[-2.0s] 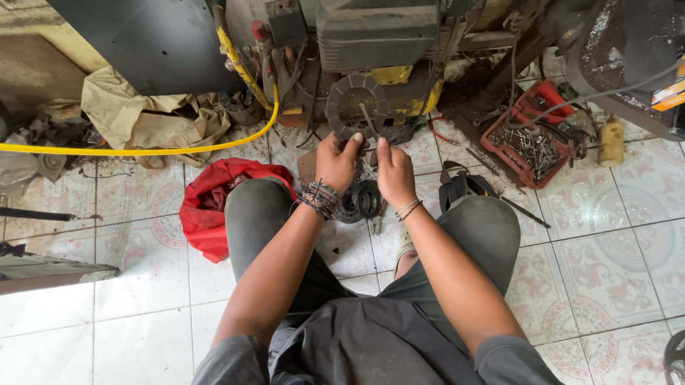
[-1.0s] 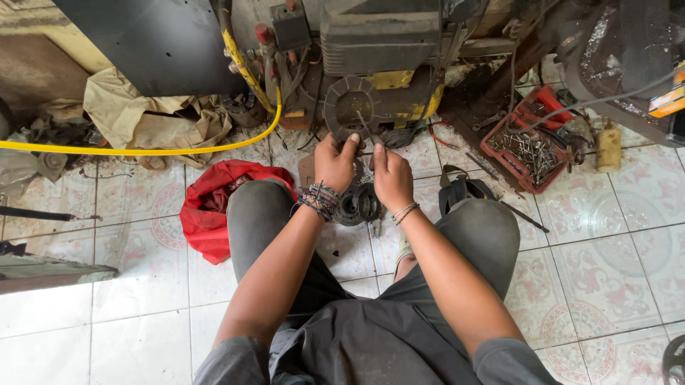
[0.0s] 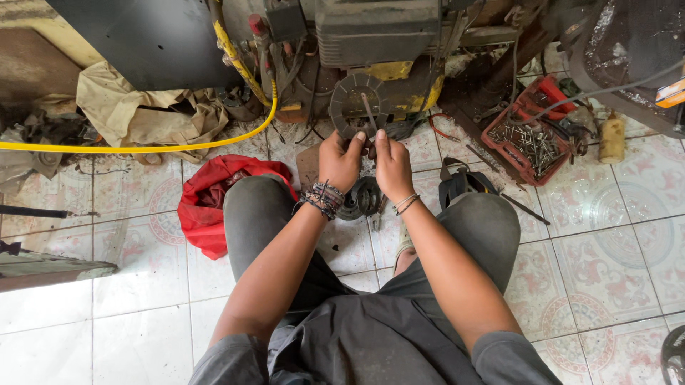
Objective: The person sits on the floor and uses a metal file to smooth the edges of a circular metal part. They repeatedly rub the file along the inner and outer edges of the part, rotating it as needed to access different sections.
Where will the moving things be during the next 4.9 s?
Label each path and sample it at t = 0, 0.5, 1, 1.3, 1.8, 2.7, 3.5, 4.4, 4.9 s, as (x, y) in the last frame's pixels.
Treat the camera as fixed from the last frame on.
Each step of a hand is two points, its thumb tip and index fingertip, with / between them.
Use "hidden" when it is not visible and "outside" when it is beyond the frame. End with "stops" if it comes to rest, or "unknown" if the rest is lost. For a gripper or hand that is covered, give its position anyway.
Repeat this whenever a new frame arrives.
grooved metal ring disc: (359, 106) (361, 106) (363, 108) (353, 102) (314, 87) (345, 93) (365, 31) (366, 24) (365, 32)
thin flat metal file blade: (380, 135) (380, 135) (380, 135) (377, 137) (391, 141) (389, 126) (418, 87) (400, 78) (395, 78)
left hand: (356, 134)/(362, 137) (355, 134)/(361, 137) (356, 136)/(361, 140) (351, 130)/(355, 134) (324, 113)/(328, 114) (339, 121)/(345, 123) (365, 67)/(369, 71) (365, 57)/(370, 61) (365, 63)/(370, 70)
right hand: (384, 134)/(373, 160) (384, 133)/(373, 160) (385, 133)/(375, 163) (382, 137)/(372, 165) (395, 138)/(379, 148) (391, 126)/(381, 119) (418, 82)/(404, 85) (400, 80)/(389, 78) (395, 79)/(389, 85)

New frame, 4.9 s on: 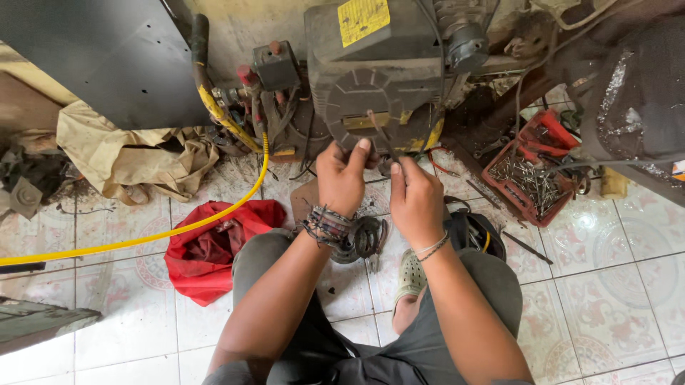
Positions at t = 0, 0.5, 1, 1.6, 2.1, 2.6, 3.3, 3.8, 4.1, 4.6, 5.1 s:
grooved metal ring disc: (364, 110) (363, 113) (323, 90) (353, 102) (369, 113) (362, 113) (343, 93) (371, 106) (359, 101) (393, 133) (413, 129)
thin flat metal file blade: (397, 163) (397, 164) (422, 179) (398, 164) (399, 160) (397, 160) (409, 164) (406, 167) (417, 169) (425, 174) (435, 176)
left hand: (363, 141)/(369, 148) (363, 142)/(369, 150) (327, 121)/(332, 128) (356, 137)/(363, 142) (370, 144)/(375, 148) (366, 143)/(371, 148) (345, 132)/(349, 133) (366, 139)/(373, 140) (358, 136)/(364, 140) (379, 155)/(384, 161) (401, 170)/(401, 173)
right hand: (397, 164)/(391, 168) (396, 164)/(391, 169) (422, 163)/(403, 165) (398, 162)/(387, 149) (398, 162)/(392, 151) (392, 160)/(391, 153) (409, 167)/(394, 157) (405, 165)/(395, 158) (416, 167)/(403, 162) (418, 159)/(413, 171) (432, 161)/(427, 170)

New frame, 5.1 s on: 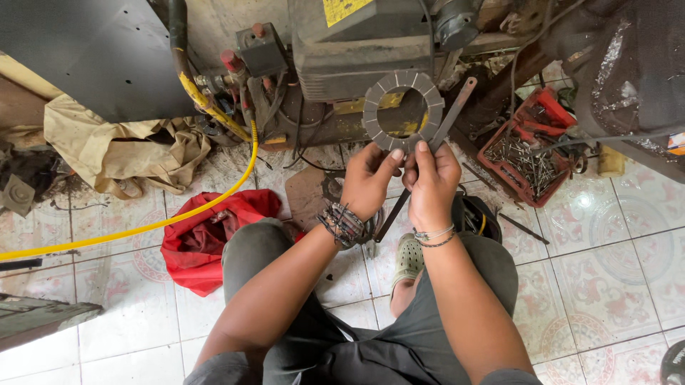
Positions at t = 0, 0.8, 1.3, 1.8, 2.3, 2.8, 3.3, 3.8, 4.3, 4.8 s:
grooved metal ring disc: (402, 111) (359, 93) (351, 90) (329, 82) stops
thin flat metal file blade: (426, 158) (391, 154) (383, 158) (377, 157) stops
left hand: (392, 154)/(393, 157) (360, 131)/(367, 134) (351, 129)/(358, 134) (337, 125)/(345, 127) (337, 125)/(345, 130) (336, 124)/(346, 127) (342, 126)/(350, 131) (339, 127)/(347, 134) (336, 128)/(341, 126) (336, 123)/(342, 135)
right hand: (422, 143)/(418, 153) (393, 153)/(385, 179) (383, 158)/(373, 156) (376, 159)/(373, 152) (376, 162)/(372, 154) (377, 160)/(372, 157) (379, 160)/(378, 156) (377, 159)/(376, 155) (376, 163)/(373, 161) (377, 161)/(373, 164)

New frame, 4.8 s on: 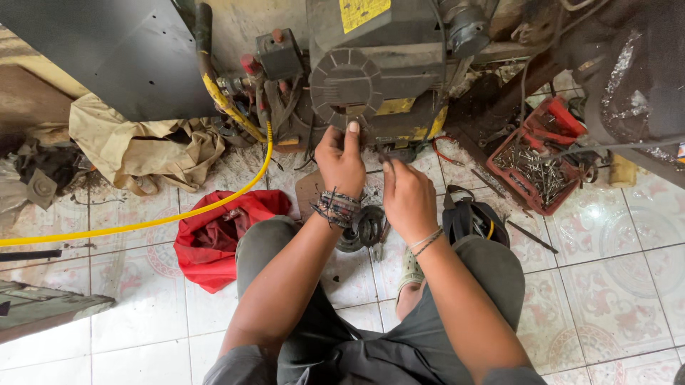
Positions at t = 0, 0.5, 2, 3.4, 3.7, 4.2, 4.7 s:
grooved metal ring disc: (346, 89) (339, 88) (375, 96) (404, 123) (403, 121) (404, 122) (394, 112)
thin flat metal file blade: (387, 159) (387, 161) (410, 174) (425, 172) (424, 173) (425, 174) (418, 161)
left hand: (349, 127)/(355, 138) (341, 127)/(350, 134) (370, 131)/(375, 140) (389, 152)/(399, 145) (388, 152)/(398, 144) (393, 153)/(399, 144) (386, 143)/(387, 134)
right hand: (388, 164)/(384, 167) (387, 169)/(384, 170) (416, 144)/(394, 174) (420, 153)/(416, 169) (420, 154)/(415, 167) (420, 154)/(415, 166) (424, 155)/(411, 183)

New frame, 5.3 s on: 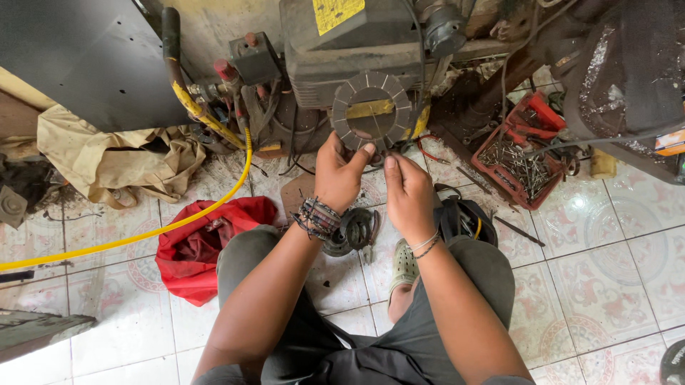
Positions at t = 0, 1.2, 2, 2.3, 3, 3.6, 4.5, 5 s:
grooved metal ring disc: (370, 110) (362, 108) (365, 110) (362, 109) (364, 111) (357, 105) (360, 107) (361, 109)
left hand: (365, 144)/(365, 135) (355, 139)/(353, 129) (360, 141)/(358, 132) (355, 140)/(356, 132) (358, 141)/(358, 131) (350, 136)/(350, 127) (353, 138)/(353, 129) (355, 139)/(354, 129)

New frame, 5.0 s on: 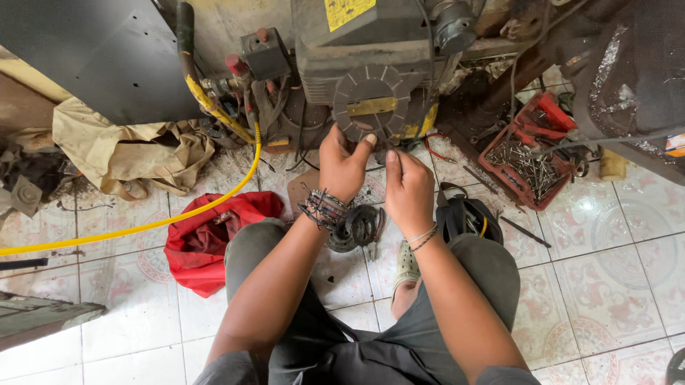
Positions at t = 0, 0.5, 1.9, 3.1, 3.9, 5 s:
grooved metal ring disc: (371, 104) (364, 100) (354, 91) (351, 96) (345, 98) (359, 104)
left hand: (364, 134)/(363, 124) (359, 129)/(360, 122) (346, 123)/(345, 115) (348, 125)/(351, 118) (343, 124)/(346, 122) (357, 131)/(358, 130)
right hand: (393, 153)/(384, 155) (389, 153)/(381, 156) (385, 154)/(380, 146) (388, 168)/(386, 132) (385, 175)/(373, 144) (388, 170)/(378, 138)

